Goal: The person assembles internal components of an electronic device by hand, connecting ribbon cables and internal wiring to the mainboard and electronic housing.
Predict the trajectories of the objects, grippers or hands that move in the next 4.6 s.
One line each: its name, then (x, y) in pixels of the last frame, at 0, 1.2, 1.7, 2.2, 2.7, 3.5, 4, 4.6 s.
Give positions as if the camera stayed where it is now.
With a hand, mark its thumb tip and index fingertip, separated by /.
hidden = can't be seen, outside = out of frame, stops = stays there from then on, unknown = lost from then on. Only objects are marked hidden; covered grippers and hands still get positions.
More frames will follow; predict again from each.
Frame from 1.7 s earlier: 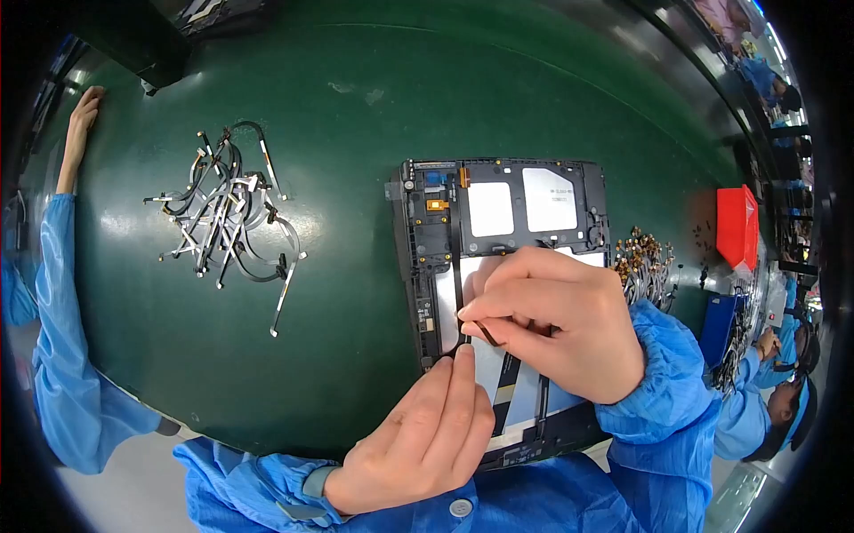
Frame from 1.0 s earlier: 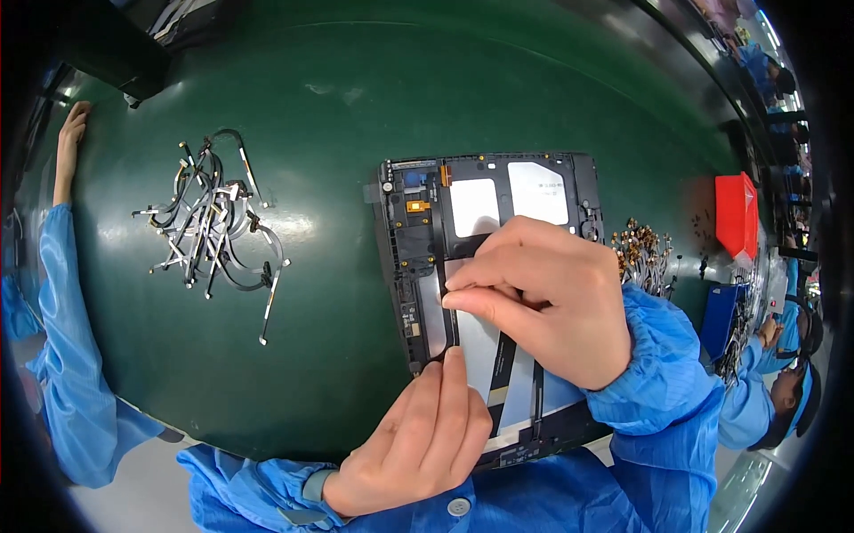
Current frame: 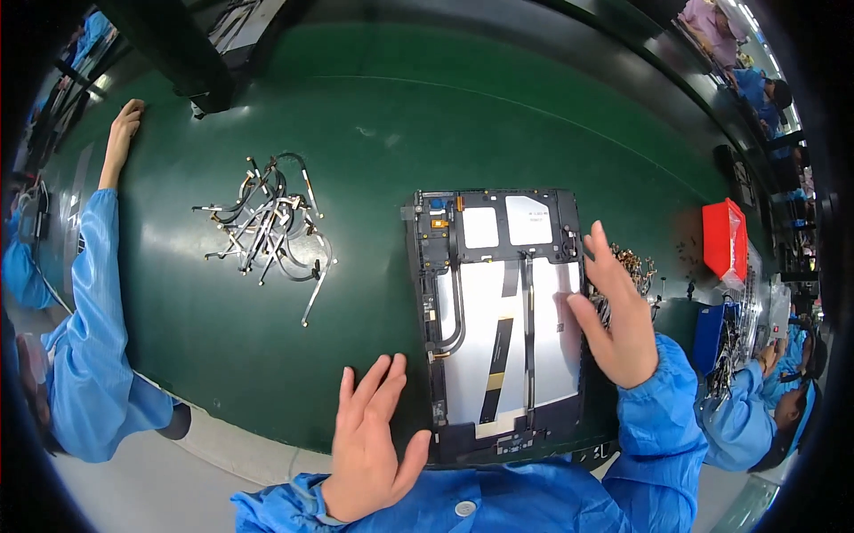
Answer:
open black tablet housing: (502, 320) (633, 291) (609, 171) (512, 44) (380, 11) stops
thin black flex cable: (460, 320) (580, 326) hidden hidden hidden hidden hidden hidden
thin black flex cable: hidden hidden (397, 297) (441, 291) (501, 281) (674, 366) (670, 379) (683, 385)
left hand: (424, 434)/(400, 379) (364, 365)/(363, 335) (407, 394)/(401, 356) (421, 298)/(416, 276) (500, 248)/(496, 187) (650, 380)/(655, 368) (662, 396)/(669, 370) (674, 411)/(683, 392)
right hand: (576, 300)/(590, 232) (695, 366)/(753, 273) (685, 173)/(699, 121) (546, 29)/(565, 15) (596, 169)/(571, 153) (702, 378)/(742, 348) (676, 392)/(704, 378) (684, 401)/(703, 391)

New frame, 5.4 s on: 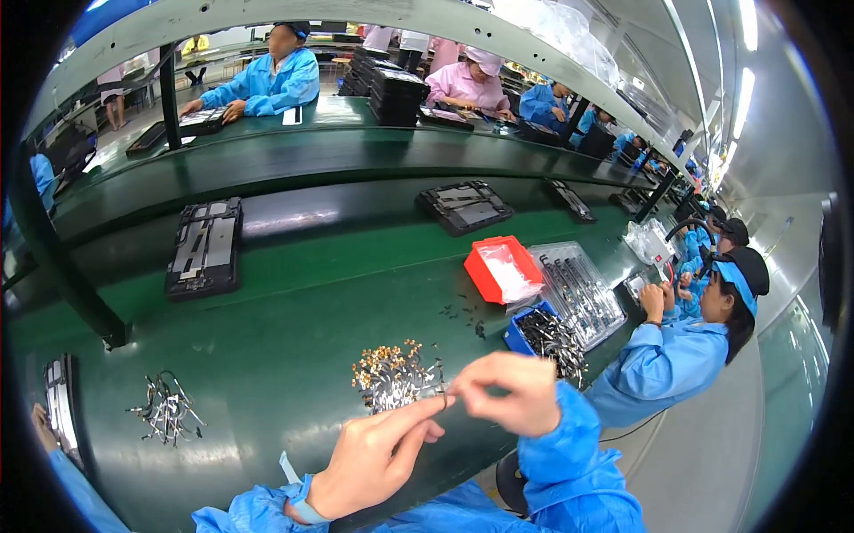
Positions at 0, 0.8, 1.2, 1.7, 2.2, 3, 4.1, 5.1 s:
open black tablet housing: (466, 207) (466, 207) (449, 206) (393, 183) (306, 416) stops
thin black flex cable: (444, 396) (347, 354) (356, 358) (312, 420) (305, 429) (294, 441) (283, 434) (285, 433)
left hand: (421, 427)/(442, 404) (351, 371)/(344, 351) (361, 380)/(355, 358) (328, 460)/(314, 435) (308, 508)/(290, 487) (296, 499)/(263, 471) (264, 473)/(273, 460) (303, 469)/(301, 460)
right hand: (463, 389)/(459, 379) (501, 213)/(506, 206) (481, 225)/(503, 200) (436, 155)/(433, 157) (290, 353)/(276, 339) (289, 435)/(274, 419) (281, 434)/(266, 418) (275, 416)/(271, 410)

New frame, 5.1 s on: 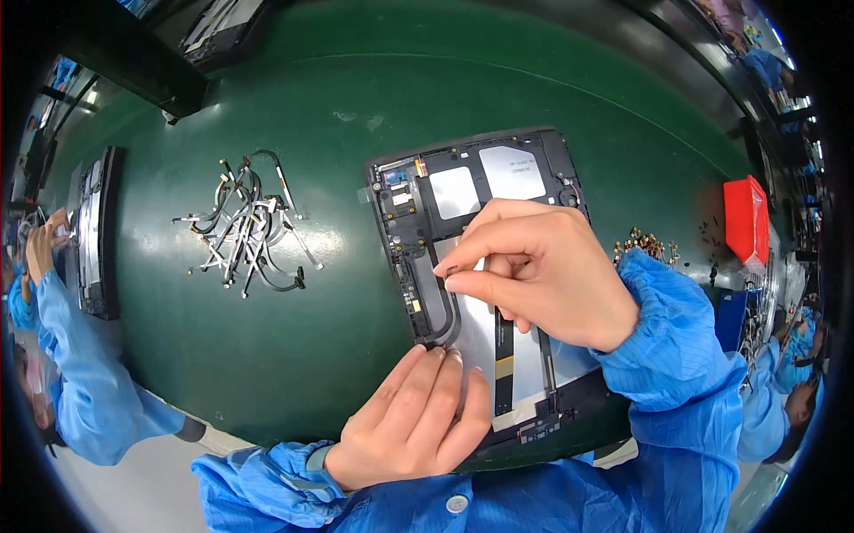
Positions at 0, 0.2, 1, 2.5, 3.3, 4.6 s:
open black tablet housing: (491, 286) (491, 286) (491, 286) (495, 290) outside outside
left hand: (461, 386)/(467, 373) (465, 390)/(472, 380) (462, 366)/(467, 373) (403, 378)/(418, 339) (213, 181)/(205, 161) (589, 398)/(606, 357)
right hand: (458, 287)/(453, 271) (456, 283)/(452, 271) (462, 281)/(442, 264) (540, 398)/(513, 363) (470, 66)/(433, 1) (694, 247)/(689, 232)

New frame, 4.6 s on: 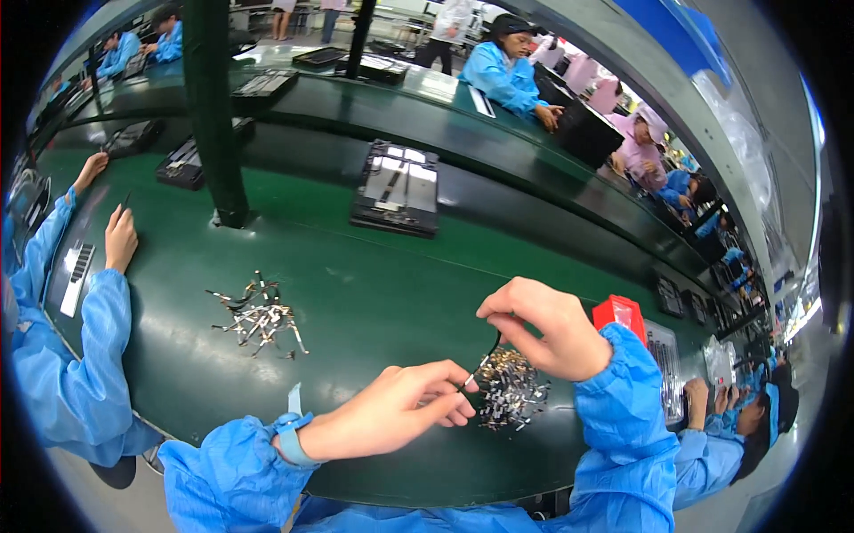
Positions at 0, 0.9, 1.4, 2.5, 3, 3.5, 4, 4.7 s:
thin black flex cable: (488, 354) (521, 387) (522, 404) (420, 330) stops
left hand: (460, 399)/(472, 389) (500, 408)/(515, 389) (502, 415)/(522, 403) (494, 402)/(504, 391) (523, 403)/(540, 378) (514, 413)/(532, 389) (517, 413)/(534, 392) (520, 455)/(541, 438)
right hand: (497, 324)/(483, 315) (546, 396)/(548, 386) (536, 404)/(546, 397) (580, 377)/(586, 376) (678, 402)/(683, 385) (569, 401)/(574, 377) (580, 407)/(585, 390) (620, 420)/(632, 393)

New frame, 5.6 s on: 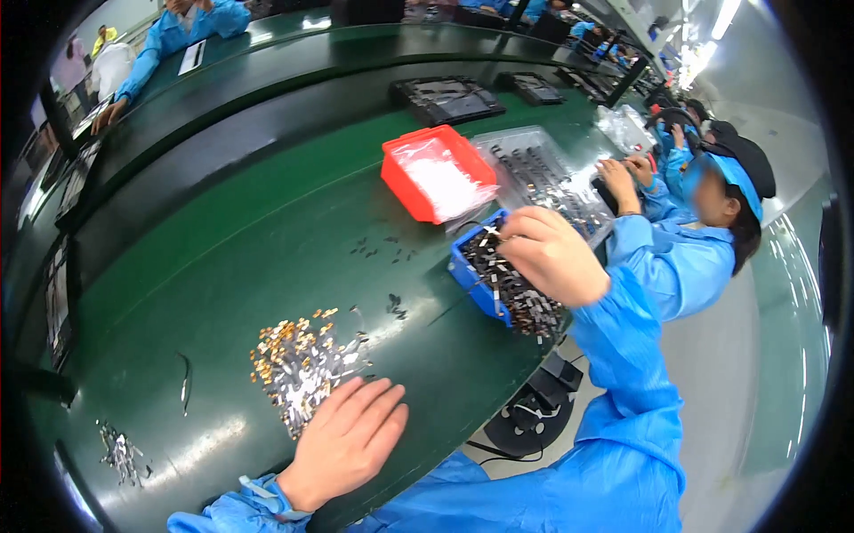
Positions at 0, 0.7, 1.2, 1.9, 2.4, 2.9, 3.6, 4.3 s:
small black oval cap: hidden (402, 317) (357, 285) (344, 323) (344, 321) (357, 315) stops
small black oval cap: hidden hidden hidden hidden hidden hidden (401, 256) (406, 325)
left hand: (380, 430)/(399, 407) (348, 377)/(344, 353) (359, 370)/(349, 345) (368, 375)/(346, 355) (372, 382)/(348, 363) (363, 370)/(356, 350) (359, 372)/(343, 349) (356, 372)/(337, 352)
right hand: (513, 259)/(506, 251) (410, 323)/(411, 314) (378, 298)/(367, 284) (360, 329)/(351, 316) (375, 334)/(349, 321) (419, 274)/(405, 259) (409, 266)/(403, 248) (428, 339)/(412, 319)

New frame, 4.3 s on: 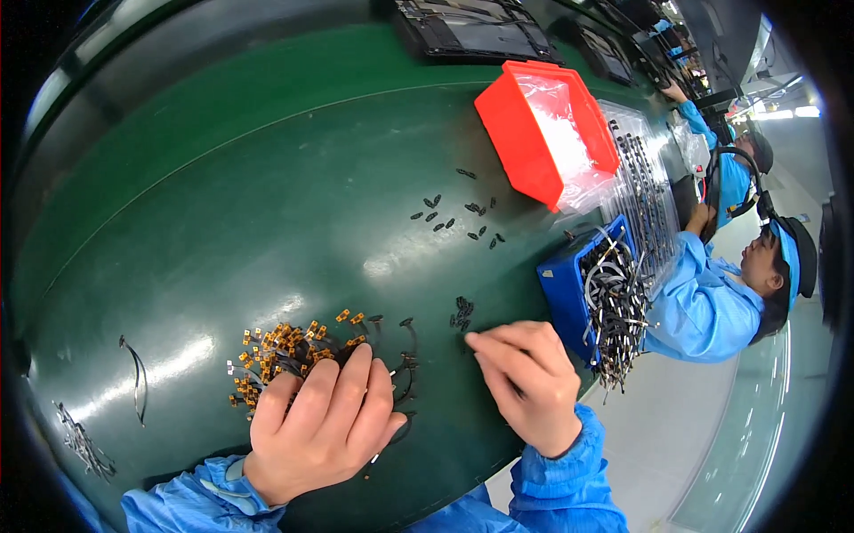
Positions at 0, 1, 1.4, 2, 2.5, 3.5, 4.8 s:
small black oval cap: (467, 338) (368, 316) (371, 321) (364, 317) stops
small black oval cap: hidden hidden hidden hidden (469, 313) (358, 338) (351, 346)
left hand: (395, 408)/(367, 370) (420, 411)/(382, 374) (415, 413)/(378, 381) (409, 423)/(376, 382) (405, 423)/(370, 382) (410, 420)/(374, 385) (379, 445)/(359, 390)
right hand: (489, 359)/(481, 335) (395, 326)/(382, 307) (422, 354)/(386, 322) (495, 303)/(495, 284) (483, 326)/(472, 304) (388, 344)/(375, 332) (487, 366)/(455, 342)

